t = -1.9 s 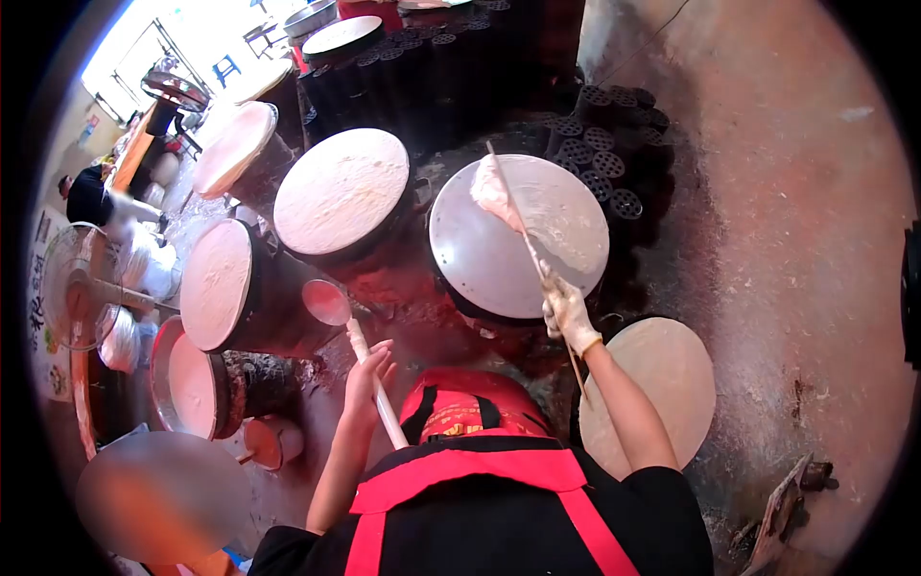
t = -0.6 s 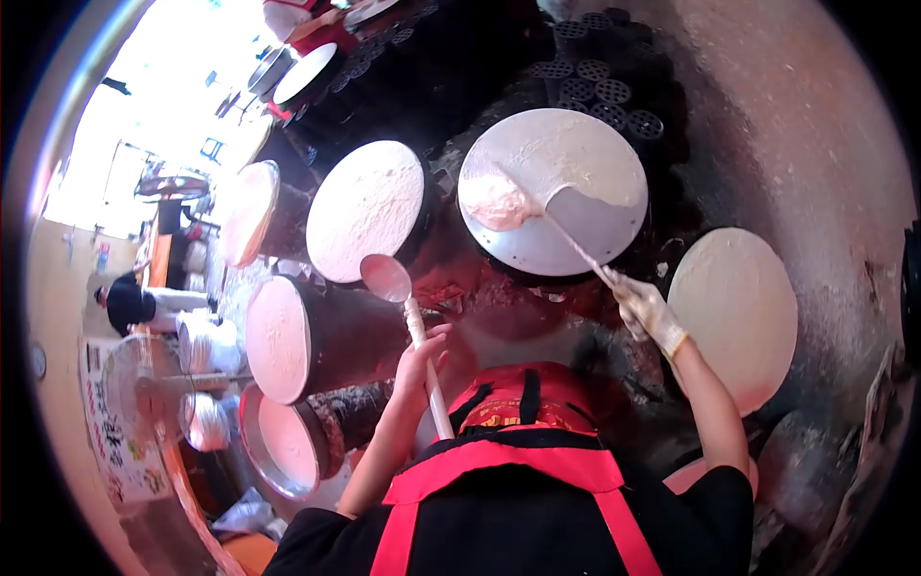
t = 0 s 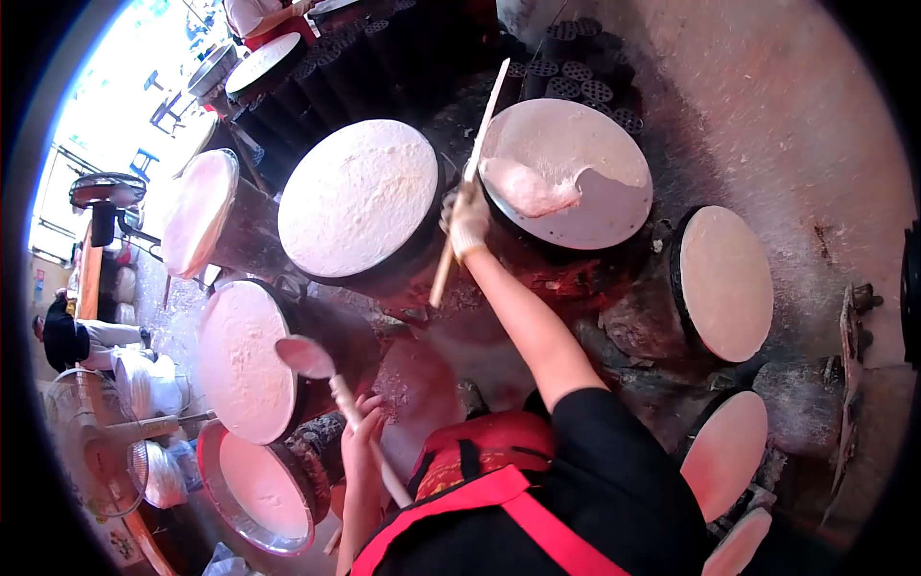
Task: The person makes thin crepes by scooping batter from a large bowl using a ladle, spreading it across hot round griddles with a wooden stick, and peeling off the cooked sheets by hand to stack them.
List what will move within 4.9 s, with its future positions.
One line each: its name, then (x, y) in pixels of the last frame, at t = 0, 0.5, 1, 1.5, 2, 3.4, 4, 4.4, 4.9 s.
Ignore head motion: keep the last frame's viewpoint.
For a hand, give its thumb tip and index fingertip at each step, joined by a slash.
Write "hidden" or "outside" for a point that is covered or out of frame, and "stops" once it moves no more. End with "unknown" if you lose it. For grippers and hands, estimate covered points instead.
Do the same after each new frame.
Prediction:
metal ladle with white handle: (343, 393) (363, 397) (403, 380) (477, 355) (533, 325) (569, 277) (459, 445) (369, 552) (305, 550)
long flat wooden spreading stick: (469, 180) (520, 259) (565, 275) (622, 263) (646, 250) (640, 266) (499, 265) (305, 448) (212, 403)
left hand: (375, 412)/(365, 395) (393, 414)/(394, 397) (435, 407)/(442, 390) (511, 373)/(512, 364) (553, 337)/(549, 335) (575, 278)/(579, 283) (467, 447)/(474, 438) (374, 551)/(378, 544) (304, 550)/(308, 541)
right hand: (468, 181)/(458, 186) (508, 271)/(531, 255) (571, 293)/(570, 274) (637, 285)/(624, 272) (641, 244)/(636, 231) (650, 299)/(648, 280) (545, 307)/(532, 281) (335, 426)/(305, 407) (211, 370)/(216, 360)

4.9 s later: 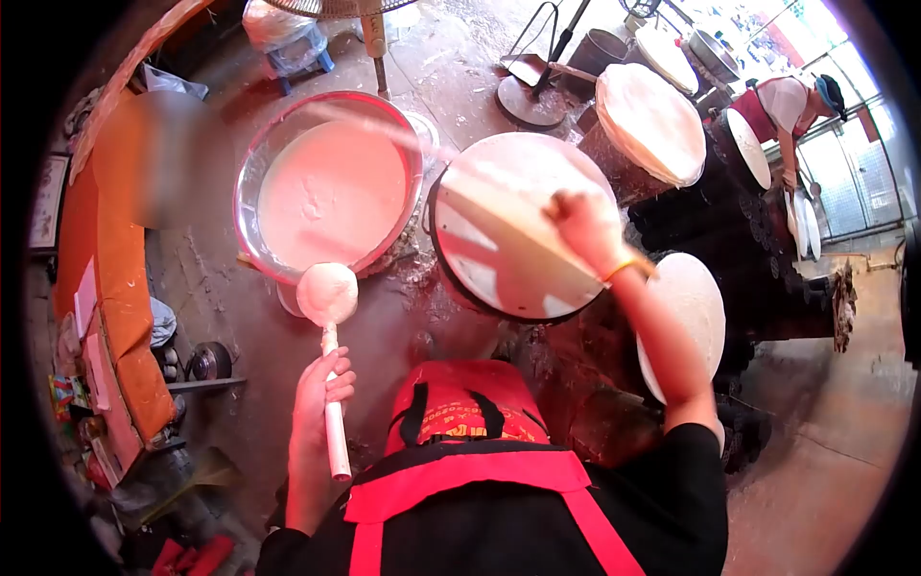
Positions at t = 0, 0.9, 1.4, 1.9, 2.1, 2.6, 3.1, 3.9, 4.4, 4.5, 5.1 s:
metal ladle with white handle: (330, 350) (552, 266) (594, 242) (598, 174) (545, 132) (316, 307) (330, 329) (413, 382) (422, 401) (418, 402) (417, 427)
long flat wooden spreading stick: (497, 194) (713, 176) (683, 248) (595, 303) (579, 284) (534, 249) (542, 268) (607, 273) (618, 269) (599, 248) (575, 302)
thin round crepe: (530, 204) (658, 121) stops
left hand: (333, 352)/(344, 350) (560, 287)/(556, 278) (599, 258)/(593, 253) (572, 181)/(577, 185) (533, 161)/(529, 154) (333, 313)/(327, 322) (349, 331)/(346, 339) (431, 373)/(426, 362) (447, 389)/(427, 388) (446, 392)/(422, 390) (438, 415)/(432, 412)
right hand: (553, 210)/(560, 213) (695, 170)/(693, 173) (692, 259)/(667, 255) (569, 335)/(588, 322) (581, 294)/(581, 280) (535, 243)/(544, 232) (541, 279)/(546, 264) (610, 284)/(604, 267) (623, 275)/(610, 262) (605, 245)/(595, 232) (610, 329)/(593, 316)

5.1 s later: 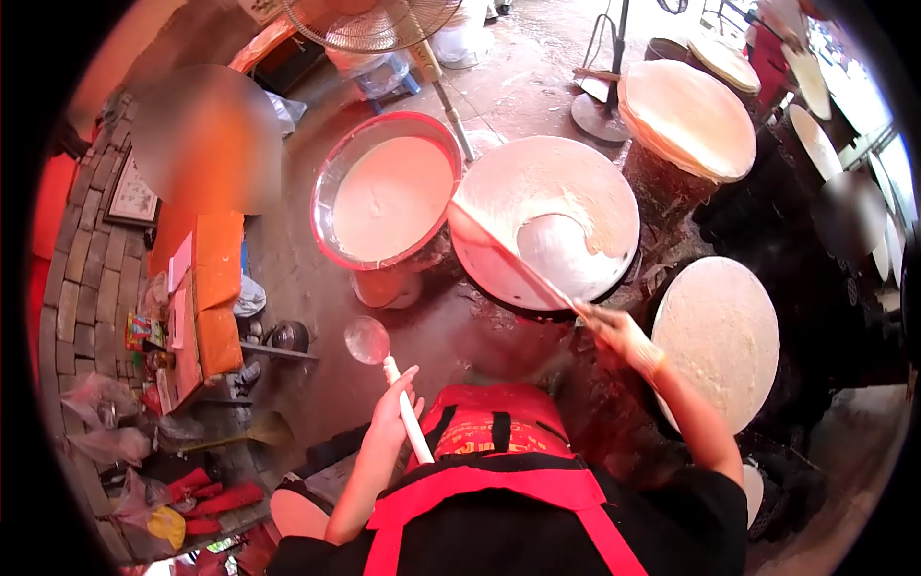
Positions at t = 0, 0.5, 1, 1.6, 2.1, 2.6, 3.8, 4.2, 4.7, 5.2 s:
metal ladle with white handle: (394, 379) (372, 318) (307, 354) (322, 356) (363, 357) (384, 365) (395, 329) (472, 275) (378, 292) (367, 363)
long flat wooden spreading stick: (554, 291) (500, 338) (439, 218) (438, 293) (476, 323) (608, 294) (533, 319) (500, 334) (463, 342) (343, 362)
left hand: (412, 372)/(413, 372) (384, 328)/(392, 322) (313, 358)/(323, 352) (329, 364)/(340, 356) (373, 368)/(384, 359) (398, 378)/(408, 367) (400, 339)/(401, 339) (475, 281)/(480, 272) (385, 289)/(389, 294) (370, 370)/(372, 372)
right hand: (589, 321)/(578, 308) (509, 392)/(518, 368) (432, 224)/(438, 217) (434, 291)/(441, 285) (479, 334)/(475, 332) (612, 304)/(612, 293) (528, 327)/(540, 311) (486, 358)/(502, 344) (459, 366)/(474, 350) (447, 359)/(448, 356)

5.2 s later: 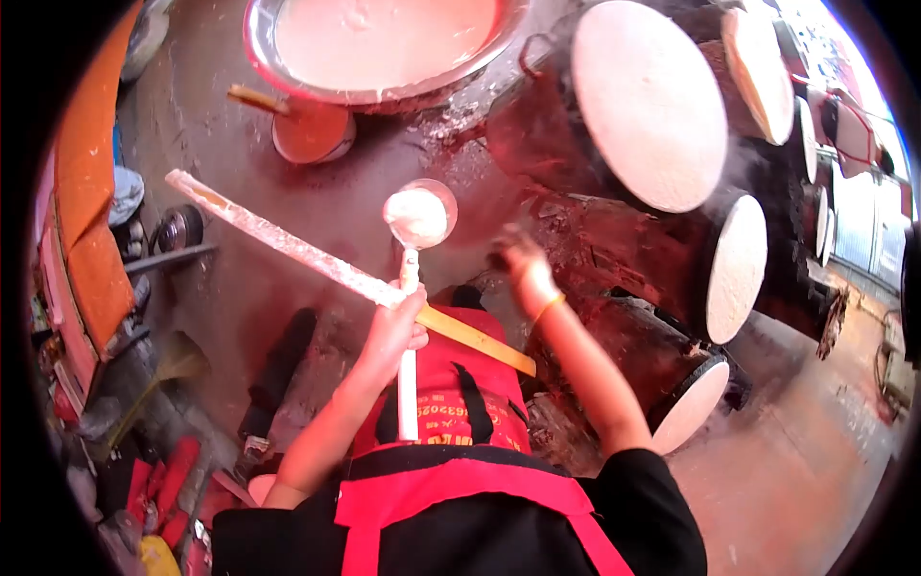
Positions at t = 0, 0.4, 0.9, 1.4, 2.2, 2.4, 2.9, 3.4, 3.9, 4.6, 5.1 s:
metal ladle with white handle: (410, 276) (389, 277) (392, 278) (445, 301) (582, 351) (602, 371) (593, 471) outside outside (702, 546) (750, 509)
long flat wooden spreading stick: (357, 281) (357, 307) (355, 309) (442, 335) (569, 392) (587, 407) (566, 481) outside outside (683, 557) (739, 520)
thin round crepe: (627, 514) (627, 514) (627, 514) (627, 514) (627, 514) (627, 514) (627, 514) (627, 514) (627, 514) (695, 508) (689, 563)
left hand: (423, 290)/(420, 290) (400, 296)/(404, 289) (404, 300)/(407, 291) (451, 320)/(452, 308) (582, 378)/(573, 362) (601, 393)/(591, 377) (588, 478)/(586, 467) outside outside (699, 552)/(692, 543) (747, 519)/(737, 508)
right hand: (502, 249)/(497, 243) (541, 182)/(540, 176) (540, 182)/(542, 174) (549, 324)/(547, 320) (568, 325)/(572, 325) (550, 316)/(553, 317) (492, 413)/(491, 409) (354, 531)/(357, 529) outside (644, 531)/(628, 538) outside

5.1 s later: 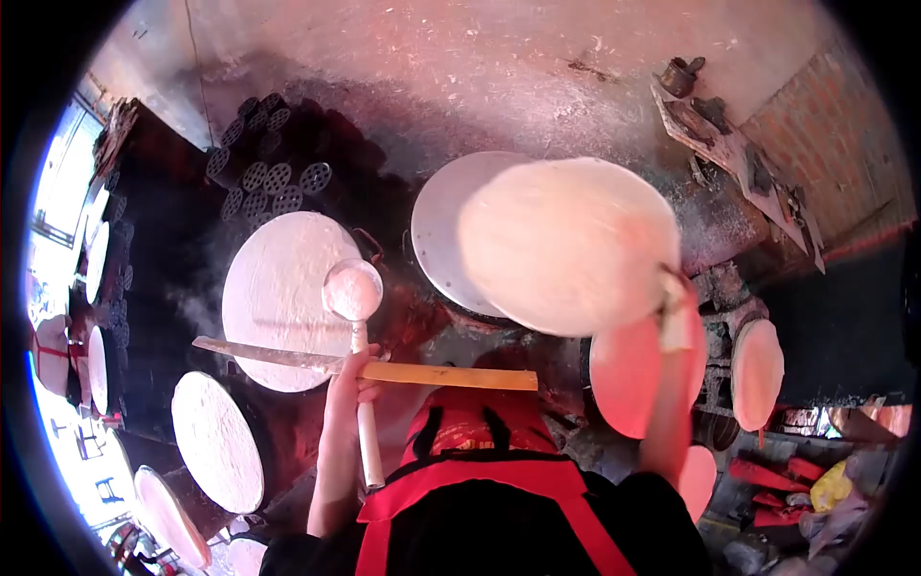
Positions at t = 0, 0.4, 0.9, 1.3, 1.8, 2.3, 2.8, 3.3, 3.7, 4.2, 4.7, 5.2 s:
metal ladle with white handle: (360, 343) (448, 362) (540, 451) (513, 556) outside outside outside hidden outside outside (555, 265) (569, 228)
long flat wooden spreading stick: (363, 370) (460, 383) (547, 467) (529, 555) outside outside outside outside outside (423, 546) (619, 291) (600, 297)
thin round crepe: (568, 246) (801, 370) (767, 375) (779, 369) stops
left hand: (361, 352)/(375, 346) (448, 362)/(458, 360) (528, 474)/(528, 456) (507, 562)/(519, 549) outside outside outside unknown
right hand: (662, 271)/(656, 266) (842, 388)/(849, 376) (753, 409)/(760, 404) (698, 400)/(712, 388) outside outside outside outside outside (482, 565)/(469, 551) (644, 347)/(646, 321) (591, 331)/(607, 314)

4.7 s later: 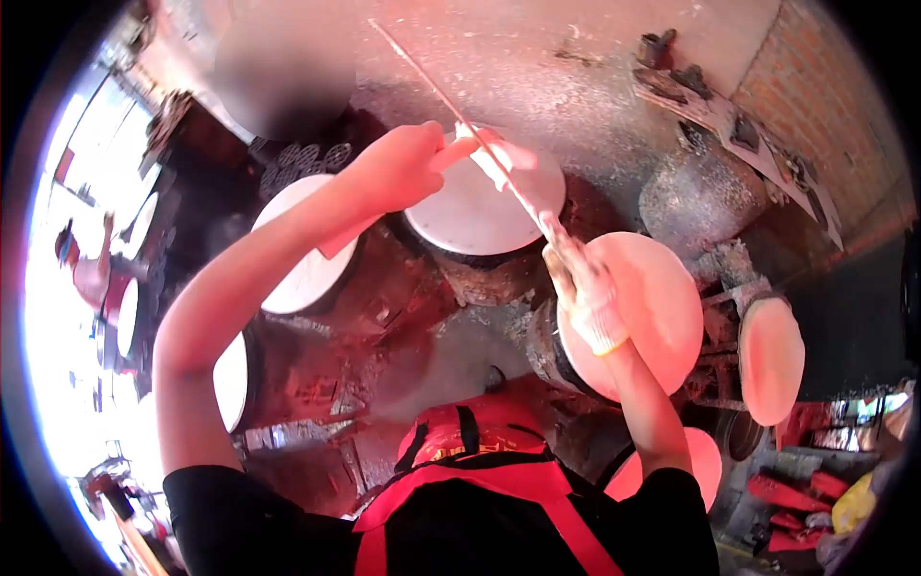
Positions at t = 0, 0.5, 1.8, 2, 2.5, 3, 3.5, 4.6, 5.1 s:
metal ladle with white handle: (439, 158) (507, 172) (351, 212) (348, 212) (360, 243) (373, 257) (384, 295) (287, 312) (291, 323)
long flat wooden spreading stick: (518, 194) (541, 243) (498, 212) (484, 198) (501, 197) (532, 186) (518, 181) (391, 211) (439, 260)
left hand: (436, 172)/(434, 152) (509, 182)/(503, 179) (359, 232)/(361, 236) (361, 232)/(356, 237) (374, 262)/(371, 272) (390, 267)/(399, 269) (405, 302)/(415, 304) (297, 338)/(304, 330) (300, 350)/(309, 344)
right hand: (555, 261)/(551, 227) (530, 278)/(547, 260) (492, 215)/(498, 212) (480, 188)/(482, 189) (499, 202)/(499, 205) (530, 191)/(530, 190) (529, 193)/(522, 191) (386, 219)/(394, 210) (435, 261)/(449, 254)

